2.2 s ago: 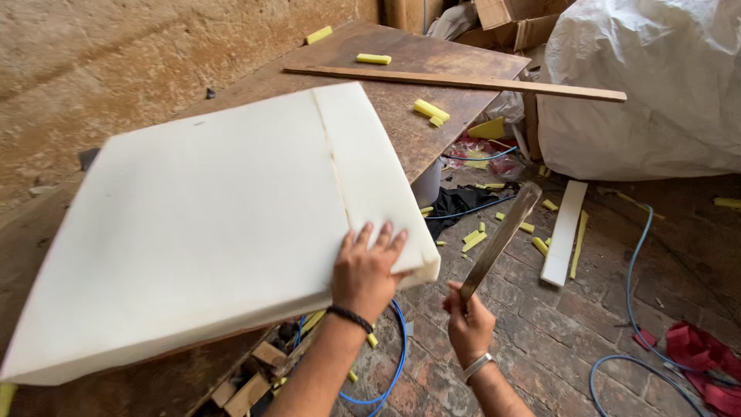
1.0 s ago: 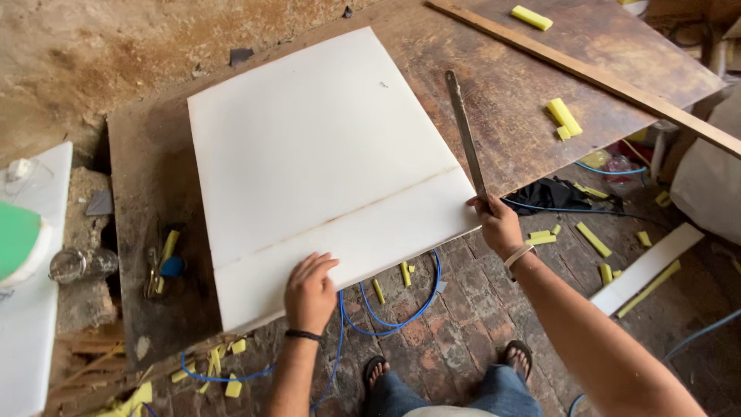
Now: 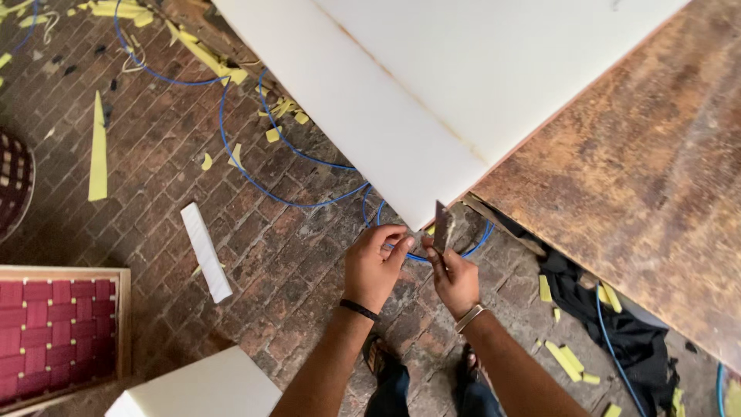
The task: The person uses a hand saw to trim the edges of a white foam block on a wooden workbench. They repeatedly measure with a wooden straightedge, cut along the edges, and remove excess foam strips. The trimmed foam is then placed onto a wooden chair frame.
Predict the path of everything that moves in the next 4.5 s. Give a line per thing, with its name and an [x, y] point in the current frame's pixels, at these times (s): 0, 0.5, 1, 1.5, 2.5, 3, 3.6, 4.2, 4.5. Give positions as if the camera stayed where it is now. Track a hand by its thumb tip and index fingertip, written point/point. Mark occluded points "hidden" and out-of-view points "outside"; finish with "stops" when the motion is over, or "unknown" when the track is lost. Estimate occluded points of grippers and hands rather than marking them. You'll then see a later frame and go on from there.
large white foam block: [446, 58] [446, 58] [446, 58] [446, 58] [473, 75] [453, 24] [468, 52] stops
metal hand saw blade: [441, 232] [419, 213] [418, 209] [421, 215] [480, 308] outside outside [589, 133] [521, 104]
long wooden straightedge: hidden hidden hidden hidden hidden outside outside [460, 162] [420, 149]
left hand: [408, 241]/[400, 230] [403, 243]/[394, 236] [404, 241]/[394, 240] [402, 240]/[395, 241] [405, 223]/[398, 238] [422, 196]/[422, 217] [436, 237]/[443, 249] [331, 91]/[346, 91] [326, 93]/[330, 104]
right hand: [429, 250]/[428, 238] [410, 243]/[410, 238] [406, 246]/[407, 240] [411, 246]/[416, 248] [486, 338]/[484, 330] outside outside [595, 239]/[610, 238] [544, 204]/[558, 205]

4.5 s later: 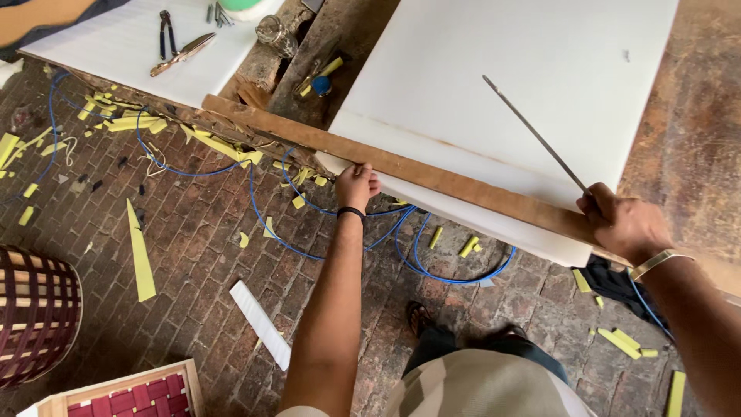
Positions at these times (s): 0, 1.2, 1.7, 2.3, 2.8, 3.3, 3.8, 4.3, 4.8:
metal hand saw blade: [538, 137] [637, 300] [686, 256] [649, 239] [664, 243] [406, 227] [373, 190] [382, 181] [393, 183]
long wooden straightedge: [463, 189] [448, 199] [464, 203] [426, 182] [451, 189] [451, 189] [439, 185] [438, 189] [442, 191]
left hand: [370, 162]/[373, 169] [323, 151]/[326, 156] [318, 143]/[320, 146] [309, 135]/[311, 138] [321, 144]/[314, 135] [350, 128]/[357, 115] [405, 174]/[404, 164] [403, 175]/[400, 165] [398, 174]/[399, 164]
right hand: [584, 209]/[593, 206] [619, 278]/[604, 288] [615, 278]/[589, 281] [586, 272]/[575, 272] [607, 306]/[606, 302] [445, 264]/[449, 259] [408, 216]/[413, 213] [390, 193]/[393, 188] [423, 202]/[408, 185]

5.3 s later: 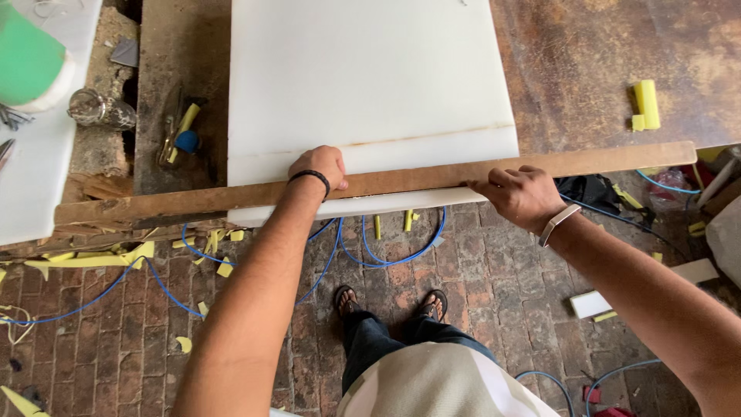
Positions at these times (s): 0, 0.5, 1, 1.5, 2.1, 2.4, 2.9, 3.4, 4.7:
metal hand saw blade: [423, 189] [550, 175] [607, 164] [579, 84] [642, 72] [589, 7] [391, 144] [310, 182] [377, 185]
long wooden straightedge: [388, 182] [382, 183] [385, 176] [537, 102] [591, 36] [661, 32] stops
left hand: [345, 187]/[340, 176] [347, 186]/[342, 175] [353, 202]/[343, 170] [510, 103]/[524, 71] [507, 102]/[506, 78] [475, 140]/[454, 128] [345, 227]/[333, 228] [295, 205]/[295, 210] [286, 207]/[288, 212]
right hand: [490, 189]/[472, 182] [588, 173]/[595, 168] [665, 180]/[669, 178] [628, 124]/[642, 116] [658, 116]/[667, 116] [608, 74]/[609, 64] [469, 144]/[464, 143] [367, 174]/[348, 166] [440, 179]/[413, 174]

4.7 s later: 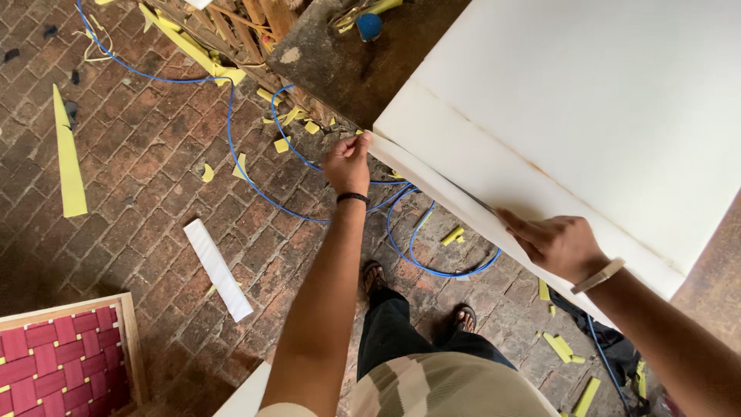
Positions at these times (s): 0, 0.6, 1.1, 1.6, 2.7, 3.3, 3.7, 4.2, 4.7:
metal hand saw blade: [457, 188] [469, 195] [553, 259] [627, 327] [412, 152] [408, 149] [427, 153] [409, 139] [420, 149]
trimmed white foam strip: hidden hidden hidden hidden [500, 236] [492, 225] [501, 224] [496, 214] [499, 216]
left hand: [365, 131]/[362, 136] [416, 169]/[422, 181] [403, 162]/[413, 177] [410, 162]/[417, 178] [376, 149]/[373, 154] [371, 156]/[369, 157] [367, 163]/[367, 164] [361, 165]/[361, 168] [356, 172]/[357, 175]
right hand: [511, 233]/[497, 209] [520, 238]/[505, 212] [626, 308]/[609, 289] [694, 389]/[684, 364] [474, 184]/[455, 167] [454, 183]/[440, 155] [482, 186]/[468, 162] [460, 154]/[438, 143] [476, 167]/[448, 153]

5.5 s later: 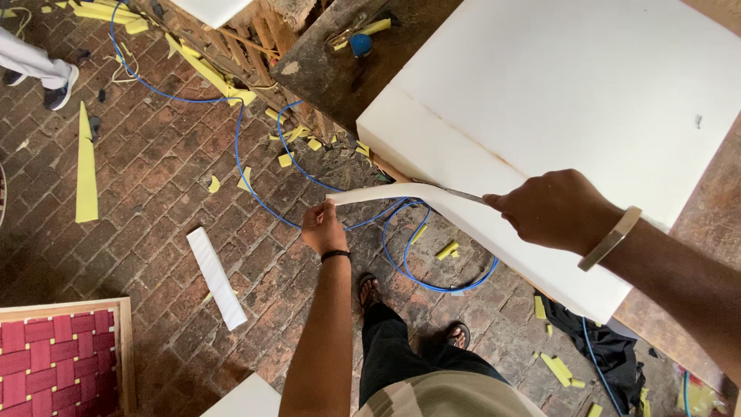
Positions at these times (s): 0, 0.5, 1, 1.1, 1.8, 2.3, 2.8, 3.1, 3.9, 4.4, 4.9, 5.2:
metal hand saw blade: [461, 195] [478, 198] [504, 217] [498, 215] [500, 220] [520, 235] [546, 254] [589, 279] [636, 313] [625, 312] [577, 341] [569, 389]
trimmed white foam strip: [463, 218] [466, 210] [472, 215] [480, 221] [474, 219] [458, 218] [444, 218] [438, 218] [415, 214] [386, 204] [389, 225] [418, 246]
left hand: [328, 200]/[329, 205] [322, 210]/[324, 215] [337, 204]/[331, 204] [374, 195]/[370, 204] [444, 195]/[447, 212] [432, 199]/[437, 215] [424, 200]/[428, 214] [420, 198]/[426, 212] [415, 198]/[420, 212] [403, 198]/[405, 216] [393, 214]/[397, 233] [416, 223]/[413, 240]
right hand: [511, 217]/[496, 199] [523, 217]/[507, 204] [558, 239]/[536, 221] [539, 231]/[517, 216] [534, 231]/[510, 219] [559, 249]/[531, 233] [584, 281]/[556, 255] [650, 316]/[615, 286] [716, 361]/[661, 324] [677, 370]/[654, 340] [626, 404]/[619, 392] outside

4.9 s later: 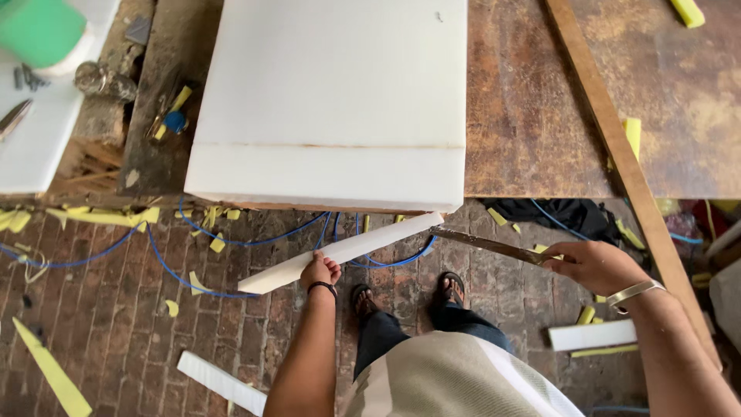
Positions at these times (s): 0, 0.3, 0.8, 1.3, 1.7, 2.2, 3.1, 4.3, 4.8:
large white foam block: [336, 93] [336, 93] [336, 93] [336, 93] [336, 93] [309, 103] [342, 127] [324, 148] [324, 142]
metal hand saw blade: [489, 244] [512, 284] [616, 395] [682, 408] [536, 286] [399, 233] [355, 219] [359, 213] [361, 213]
trimmed white foam strip: [342, 251] [380, 249] [470, 265] [592, 372] [576, 365] stops
left hand: [315, 249]/[329, 260] [341, 241]/[349, 255] [437, 274]/[437, 291] [572, 378]/[577, 383] [330, 182]/[331, 181] [227, 166]/[211, 157] [324, 219]/[312, 185] [321, 219]/[306, 189] [323, 219]/[307, 188]
right hand: [546, 266]/[544, 259] [538, 330]/[545, 326] outside outside [471, 344]/[475, 339] [354, 305]/[363, 297] [345, 242]/[347, 233] [346, 234]/[349, 229] [349, 235]/[352, 233]

